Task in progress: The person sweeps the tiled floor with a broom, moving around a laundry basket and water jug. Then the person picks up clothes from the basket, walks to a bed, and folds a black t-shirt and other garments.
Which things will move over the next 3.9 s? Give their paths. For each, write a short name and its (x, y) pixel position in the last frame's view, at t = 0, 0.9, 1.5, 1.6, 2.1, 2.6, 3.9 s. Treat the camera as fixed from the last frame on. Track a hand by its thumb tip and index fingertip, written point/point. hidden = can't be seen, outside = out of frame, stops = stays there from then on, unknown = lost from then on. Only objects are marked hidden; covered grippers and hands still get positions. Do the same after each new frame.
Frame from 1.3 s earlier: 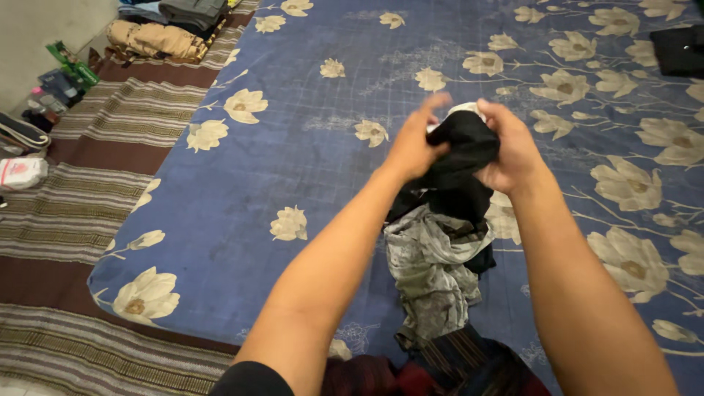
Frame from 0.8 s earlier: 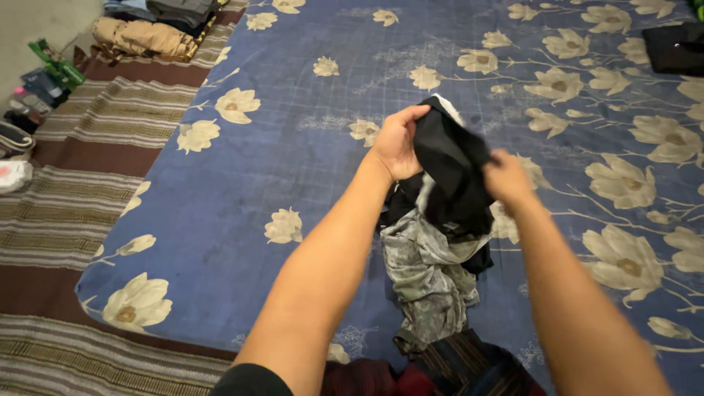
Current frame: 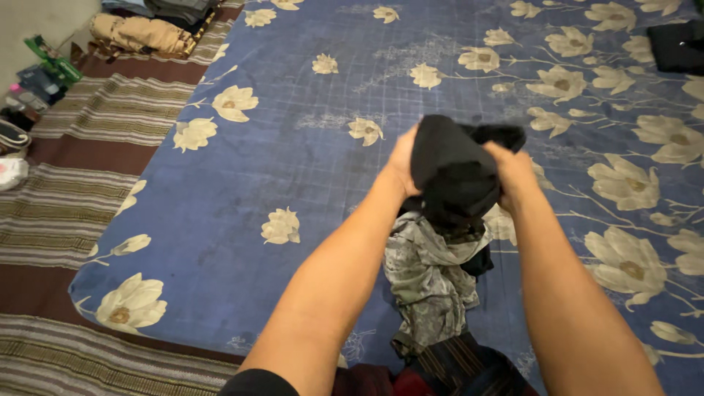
black garment with white trim: (456, 171) (442, 171) (450, 150) (460, 156) (438, 149) (470, 163) (476, 137)
left hand: (426, 119)/(451, 127) (411, 119)/(435, 126) (409, 98)/(437, 117) (431, 127)/(446, 139) (392, 107)/(420, 115) (464, 109)/(493, 129) (432, 102)/(418, 91)
right hand: (482, 143)/(471, 149) (482, 143)/(478, 146) (505, 114)/(487, 124) (521, 111)/(494, 126) (509, 130)/(505, 144) (455, 162)/(443, 155) (544, 93)/(551, 75)

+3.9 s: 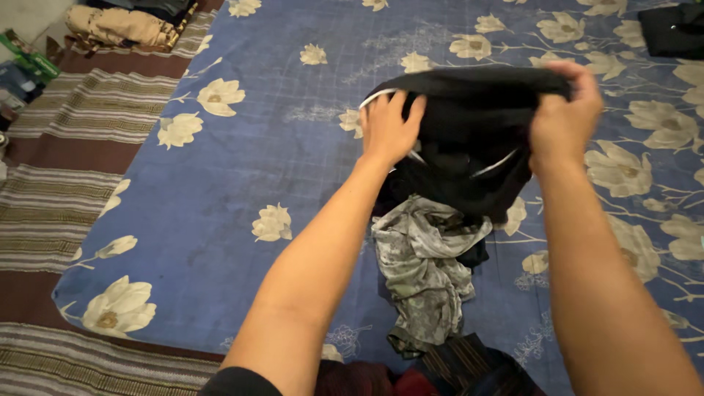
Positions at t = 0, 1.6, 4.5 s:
black garment with white trim: (468, 134) (433, 165) (542, 165)
left hand: (423, 98)/(409, 87) (388, 132)/(386, 116) (460, 118)/(454, 109)
right hand: (535, 89)/(542, 70) (493, 180)/(492, 165) unknown

